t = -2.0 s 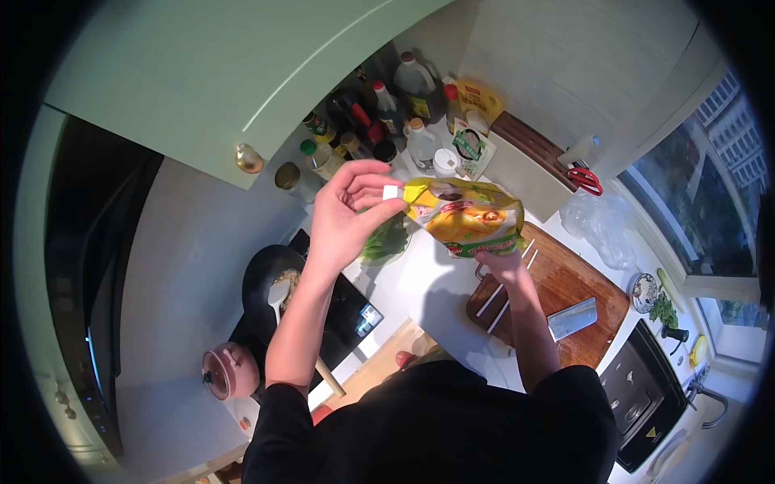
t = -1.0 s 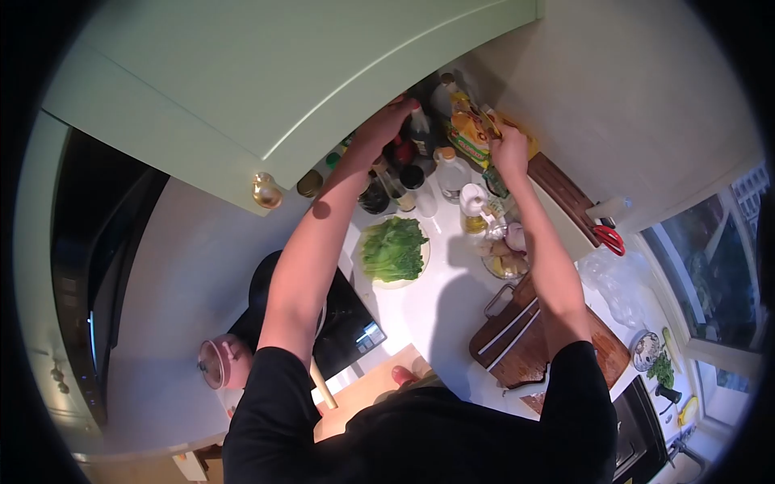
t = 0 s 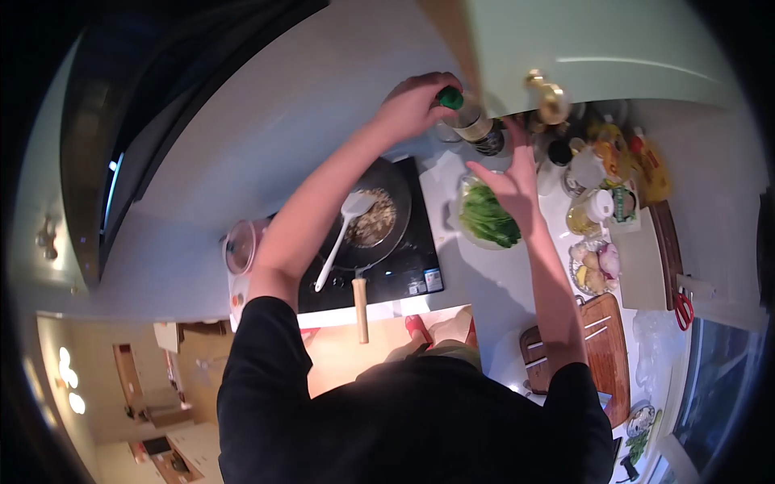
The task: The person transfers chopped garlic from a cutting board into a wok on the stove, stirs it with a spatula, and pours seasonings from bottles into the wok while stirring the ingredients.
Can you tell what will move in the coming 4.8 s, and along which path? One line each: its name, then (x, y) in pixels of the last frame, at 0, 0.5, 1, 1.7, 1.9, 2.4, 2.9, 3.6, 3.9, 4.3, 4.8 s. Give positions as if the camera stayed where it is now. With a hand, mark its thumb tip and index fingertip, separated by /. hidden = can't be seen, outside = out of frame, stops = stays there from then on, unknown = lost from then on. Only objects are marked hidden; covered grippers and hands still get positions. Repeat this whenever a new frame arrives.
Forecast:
soy sauce bottle with green flip cap: (475, 125) (292, 268) (329, 269) (349, 240) (349, 236) (355, 234) (357, 232) (359, 231) (349, 227) (371, 192) (479, 131)
white spatula: (343, 232) (343, 232) (343, 232) (333, 243) (333, 245) (335, 246) (336, 246) (338, 248) (334, 248) (310, 240) (313, 259)
left hand: (451, 114)/(453, 92) (322, 189)/(332, 165) (291, 207)/(292, 209) (291, 279)/(299, 292) (292, 284)/(299, 296) (293, 284)/(299, 297) (294, 284)/(301, 296) (295, 284)/(300, 297) (293, 284)/(298, 298) (283, 286)/(284, 294) (291, 296)/(306, 308)
right hand: (475, 160)/(506, 115) (376, 243)/(368, 186) (380, 263)/(375, 214) (399, 238)/(390, 202) (399, 233)/(389, 201) (403, 235)/(392, 201) (403, 239)/(392, 199) (404, 240)/(393, 201) (389, 232)/(381, 193) (391, 196)/(405, 156) (470, 135)/(508, 112)

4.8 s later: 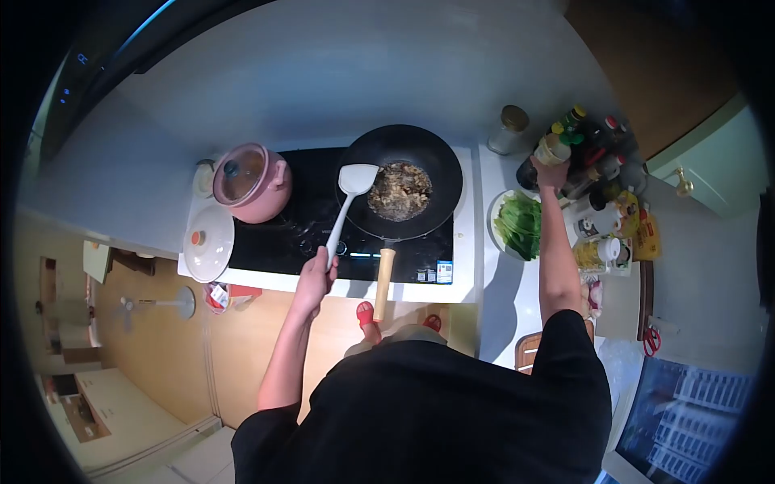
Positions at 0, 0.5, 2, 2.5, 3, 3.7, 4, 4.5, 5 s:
white spatula: (344, 212) (413, 216) (424, 221) (413, 212) (399, 216) (417, 221) (417, 225) (433, 236) (397, 205)
left hand: (323, 246)/(336, 265) (411, 256)/(415, 285) (400, 278)/(395, 292) (398, 277)/(393, 291) (400, 278)/(394, 290) (399, 276)/(394, 291) (394, 295)/(387, 307) (394, 285)/(389, 296) (392, 287)/(390, 298)
right hand: (530, 156)/(565, 152) (415, 244)/(406, 253) (454, 246)/(447, 231) (436, 235)/(430, 223) (426, 237)/(421, 224) (441, 244)/(434, 231) (450, 254)/(443, 238) (465, 261)/(459, 244) (423, 228)/(417, 217)

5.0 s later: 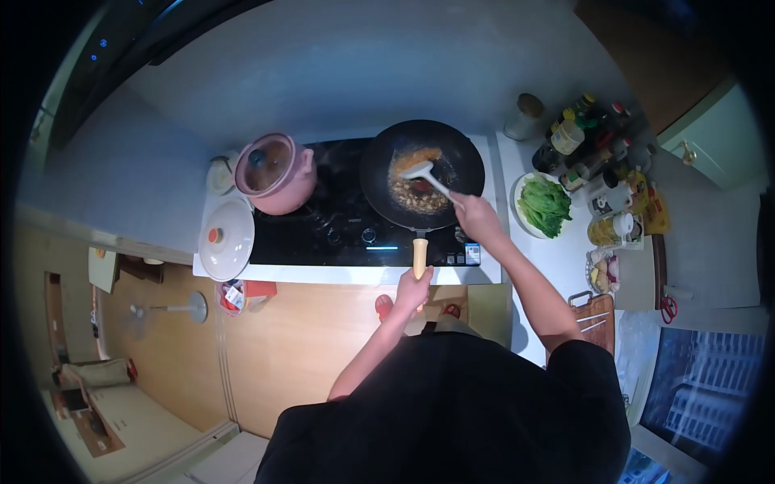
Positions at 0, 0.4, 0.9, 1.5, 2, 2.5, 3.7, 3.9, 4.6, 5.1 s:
white spatula: (437, 184) (432, 197) (464, 183) (453, 206) (435, 187) (457, 201) (458, 207) (447, 183) (451, 193) (450, 214)
right hand: (460, 207)/(454, 197) (459, 218)/(452, 206) (481, 201)/(476, 189) (481, 227)/(474, 215) (458, 210)/(452, 199) (484, 227)/(477, 213) (486, 227)/(479, 216) (465, 203)/(461, 194) (467, 216)/(463, 210) (475, 234)/(468, 227)

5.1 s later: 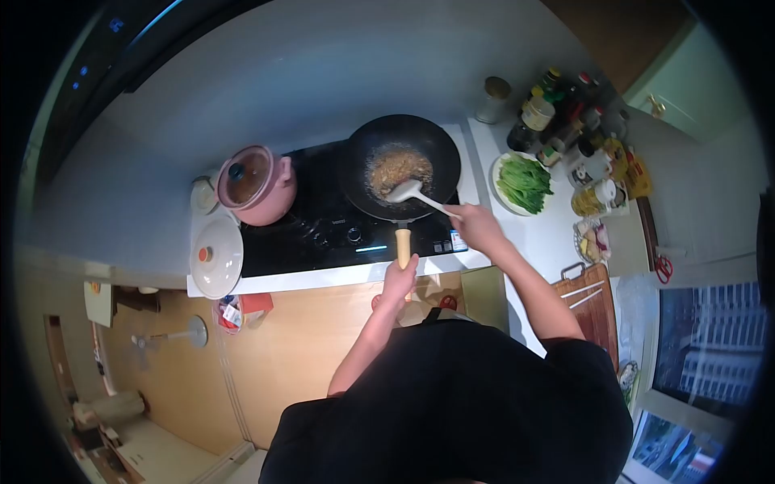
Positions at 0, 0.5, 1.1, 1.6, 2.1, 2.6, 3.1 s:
white spatula: (429, 201) (433, 175) (417, 188) (460, 168) (460, 194) (458, 170) (458, 193)
right hand: (455, 217)/(448, 211) (454, 190)/(447, 183) (443, 203)/(437, 194) (498, 202)/(491, 184) (497, 210)/(487, 196) (499, 199)/(493, 190) (488, 213)/(482, 202)

